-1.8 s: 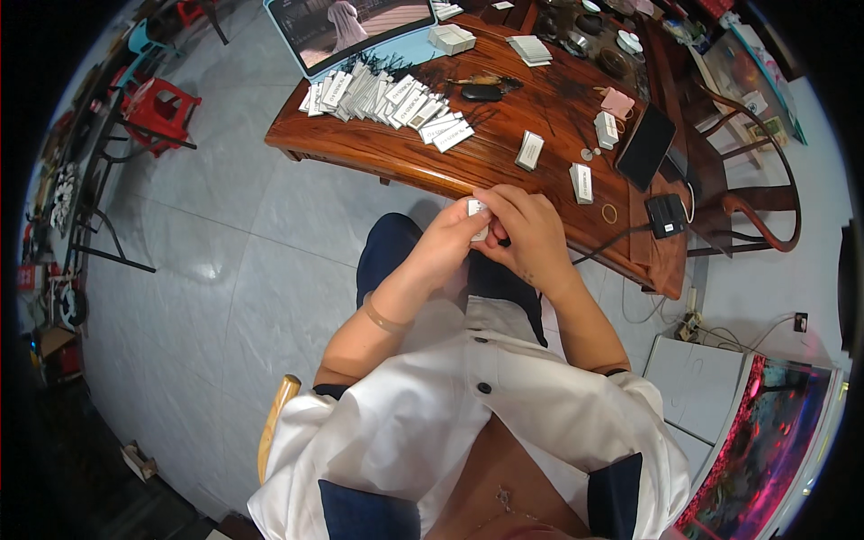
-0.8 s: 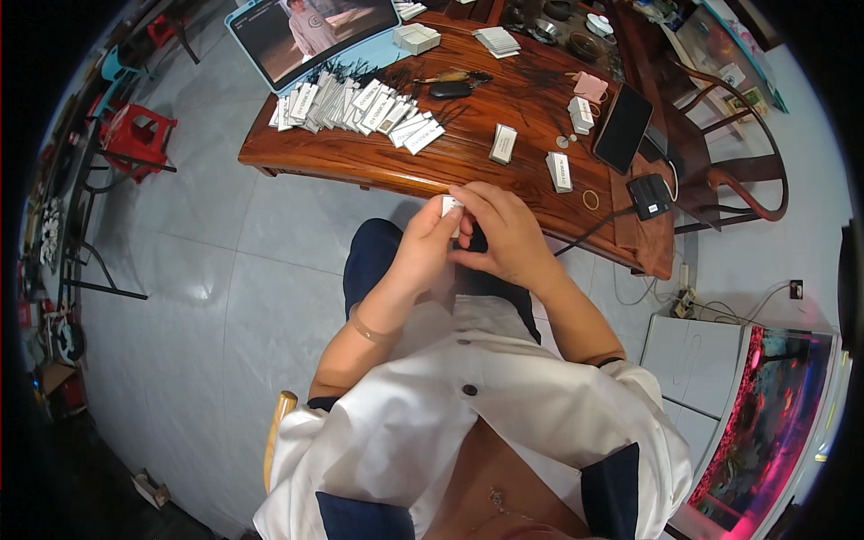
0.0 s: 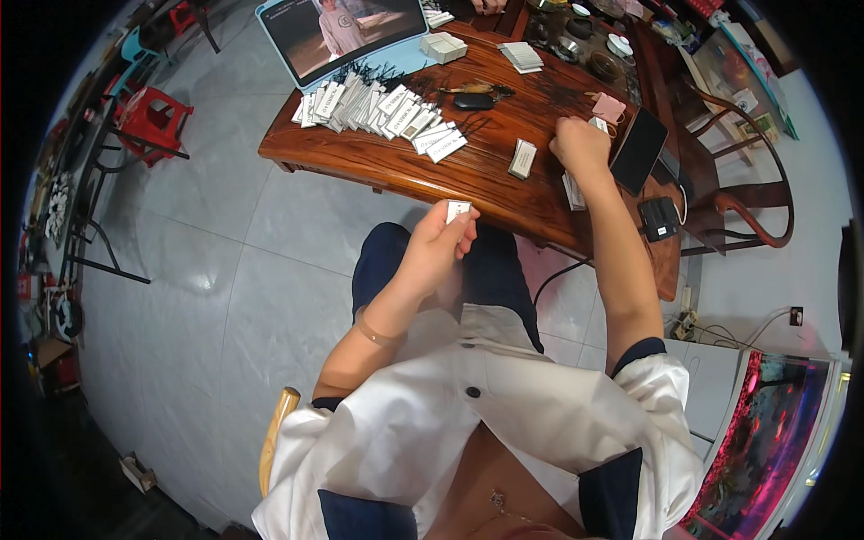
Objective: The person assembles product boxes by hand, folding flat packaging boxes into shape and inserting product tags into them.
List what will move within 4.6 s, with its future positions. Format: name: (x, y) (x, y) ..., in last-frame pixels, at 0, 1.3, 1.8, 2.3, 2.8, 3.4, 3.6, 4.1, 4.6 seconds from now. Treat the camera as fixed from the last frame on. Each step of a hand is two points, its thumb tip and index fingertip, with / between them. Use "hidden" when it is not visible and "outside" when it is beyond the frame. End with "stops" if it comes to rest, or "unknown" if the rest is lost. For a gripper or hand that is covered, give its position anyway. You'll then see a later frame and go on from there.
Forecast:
white paper tag set: (458, 212) (451, 216) (453, 208) (465, 212) (469, 210) (457, 200) (460, 202) (480, 229) (473, 220)
black tag string: hidden hidden (479, 216) (471, 211) (471, 213) (462, 207) (463, 203) (484, 237) (492, 218)
left hand: (467, 212)/(475, 216) (476, 225)/(465, 214) (466, 208)/(469, 207) (468, 217)/(469, 213) (467, 218)/(471, 207) (456, 209)/(453, 200) (459, 209)/(457, 202) (479, 234)/(486, 233) (476, 228)/(481, 221)
right hand: (563, 138)/(567, 136) (499, 243)/(495, 204) (485, 226)/(491, 216) (472, 218)/(483, 215) (472, 216)/(479, 213) (472, 218)/(474, 208) (470, 218)/(473, 211) (485, 201)/(476, 200) (495, 209)/(488, 200)

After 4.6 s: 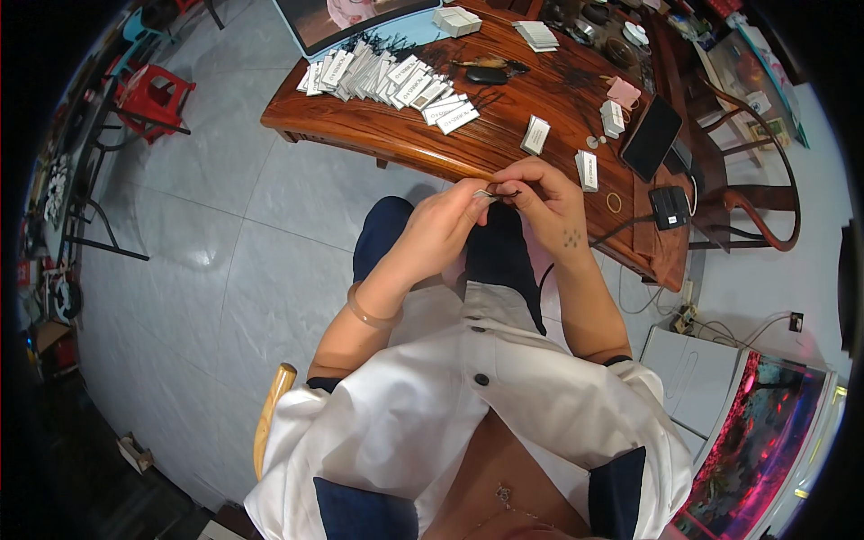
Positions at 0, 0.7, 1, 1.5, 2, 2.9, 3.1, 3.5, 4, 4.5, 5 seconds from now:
white paper tag set: (482, 194) (476, 201) (480, 205) (476, 211) (481, 205) (483, 201) (482, 202) (486, 205) (495, 201) (488, 203) (494, 210)
black tag string: (502, 193) (501, 199) (509, 203) (518, 185) (527, 162) (521, 180) (523, 186) (508, 197) (520, 192) (528, 192) (543, 208)
left hand: (485, 203)/(490, 195) (488, 203)/(491, 200) (491, 206)/(491, 202) (499, 211)/(493, 203) (489, 209)/(482, 207) (491, 207)/(481, 196) (486, 206)/(478, 199) (491, 211)/(482, 206) (491, 207)/(491, 199) (494, 213)/(491, 205) (500, 221)/(491, 211)
right hand: (506, 183)/(498, 174) (505, 199)/(495, 187) (522, 177)/(519, 171) (546, 167)/(543, 158) (535, 171)/(524, 154) (534, 178)/(520, 181) (515, 194)/(502, 193) (547, 172)/(511, 172) (566, 172)/(531, 175) (501, 206)/(494, 190) (512, 204)/(513, 197)

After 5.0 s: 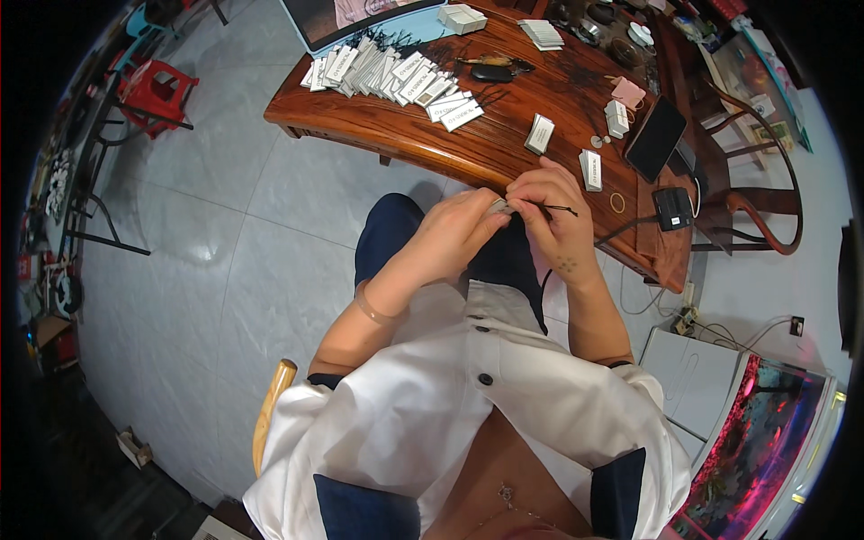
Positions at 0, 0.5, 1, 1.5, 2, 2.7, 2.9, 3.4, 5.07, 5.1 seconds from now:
white paper tag set: (498, 208) (498, 222) (498, 236) (497, 251) hidden hidden hidden (507, 236) hidden hidden
black tag string: (548, 207) (541, 215) (489, 194) (517, 231) (508, 200) (533, 195) (533, 195) (530, 198) hidden hidden
left hand: (504, 219)/(495, 208) (494, 220)/(495, 200) (488, 196)/(494, 189) (506, 231)/(514, 231) (497, 201)/(506, 195) (507, 207)/(516, 199) (513, 213)/(521, 204) (512, 216)/(519, 208) (498, 103)/(485, 91) (497, 103)/(486, 89)
right hand: (516, 202)/(517, 195) (508, 216)/(510, 203) (497, 230)/(500, 218) (519, 238)/(527, 220) (512, 213)/(525, 201) (544, 188)/(549, 182) (540, 192)/(544, 185) (564, 170)/(558, 167) (534, 153)/(549, 114) (534, 152)/(551, 114)

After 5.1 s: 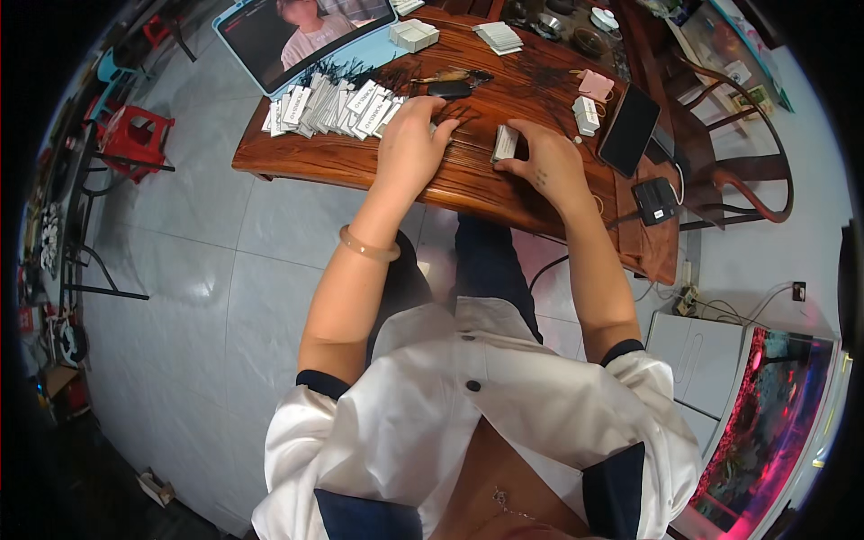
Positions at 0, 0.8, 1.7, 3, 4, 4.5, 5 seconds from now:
white paper tag set: (505, 143) (473, 222) (478, 221) (458, 214) (430, 206) (433, 211) (438, 209)
black tag string: hidden hidden hidden hidden (494, 216) (485, 219) (476, 221)
left hand: (455, 122)/(442, 109) (472, 200)/(483, 208) (482, 210)/(481, 197) (466, 206)/(480, 213) (467, 212)/(450, 192) (469, 215)/(452, 200) (465, 211)/(457, 199)
right hand: (502, 165)/(515, 122) (552, 198)/(561, 152) (495, 249)/(497, 198) (561, 140)/(569, 129) (528, 221)/(525, 213) (526, 218)/(519, 202) (487, 230)/(490, 217)

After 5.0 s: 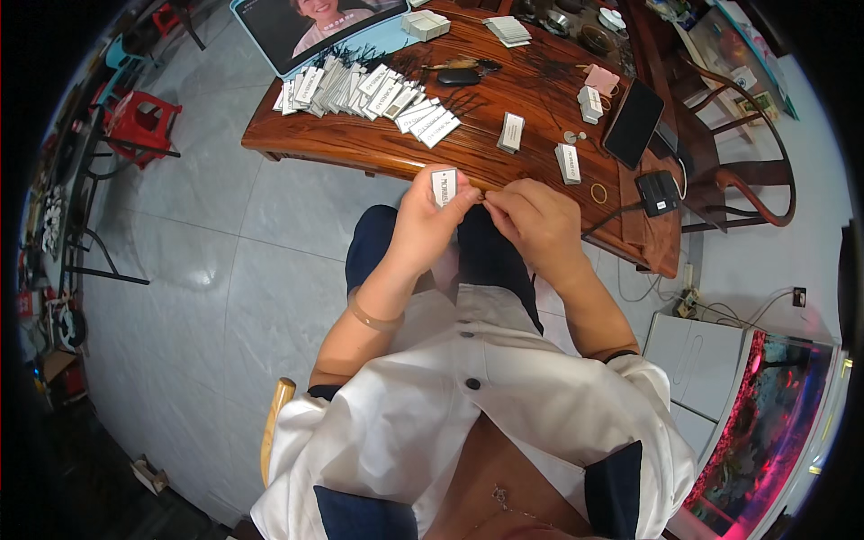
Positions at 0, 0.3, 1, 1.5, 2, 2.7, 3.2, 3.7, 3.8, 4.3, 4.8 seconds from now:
white paper tag set: (444, 188) (462, 188) (460, 178) (459, 180) (480, 202) (465, 203) (471, 208) (474, 214) (471, 215) (475, 214) (467, 215)
black tag string: (482, 198) (474, 190) (468, 182) (462, 181) (485, 195) (492, 190) (490, 202) (509, 188) (504, 182) (525, 193) (498, 215)
left hand: (471, 190)/(464, 179) (468, 193)/(474, 190) (461, 189)/(462, 176) (458, 188)/(459, 183) (477, 208)/(485, 207) (474, 205)/(481, 197) (480, 210)/(480, 206) (489, 218)/(484, 206) (489, 219)/(482, 207) stops
right hand: (493, 208)/(496, 195) (478, 200)/(488, 192) (477, 190)/(482, 183) (484, 185)/(483, 180) (497, 172)/(492, 165) (507, 190)/(501, 178) (496, 198)/(496, 189) (541, 159)/(536, 153) (534, 163)/(526, 154) (496, 204)/(488, 195) (494, 217)/(494, 208)

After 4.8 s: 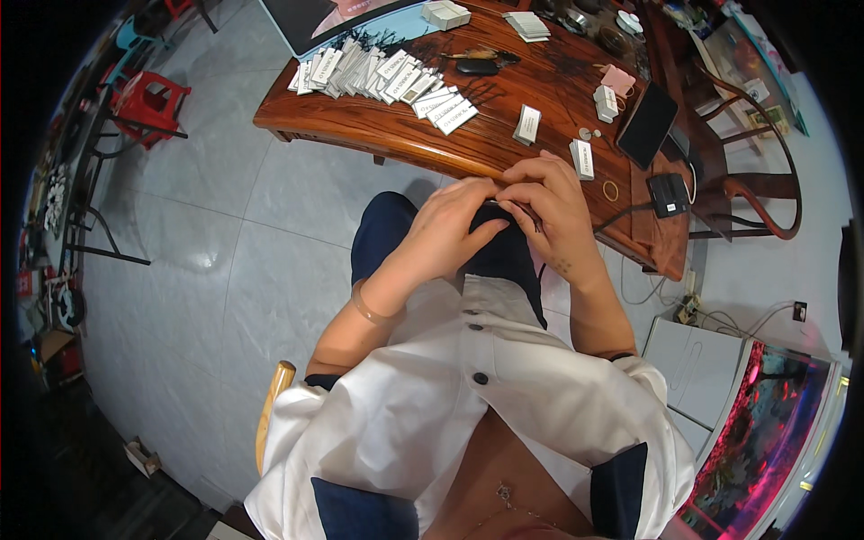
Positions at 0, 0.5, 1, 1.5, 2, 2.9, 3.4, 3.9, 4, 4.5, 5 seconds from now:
white paper tag set: (482, 202) (472, 203) (480, 206) (487, 210) (494, 214) (476, 209) (509, 231) (491, 203) (486, 198) (479, 193) (474, 177)
black tag string: (514, 204) (516, 191) (490, 204) (500, 200) (520, 193) (529, 182) (528, 169) (507, 179) (508, 175) (516, 172) (517, 143)
left hand: (500, 214)/(499, 198) (497, 209)/(496, 199) (488, 197)/(492, 192) (493, 202)/(501, 195) (492, 194)/(502, 189) (506, 207)/(512, 205) (508, 206)/(514, 206) (497, 200)/(500, 183) (496, 198)/(496, 180) (488, 191)/(488, 176) (483, 179)/(481, 164)
right hand: (509, 206)/(510, 196) (522, 197)/(524, 184) (502, 223)/(505, 210) (499, 220)/(510, 203) (528, 190)/(536, 183) (535, 178)/(535, 175) (537, 152)/(534, 153) (514, 177)/(505, 171) (514, 177)/(505, 173) (519, 170)/(511, 167) (508, 157)/(497, 156)

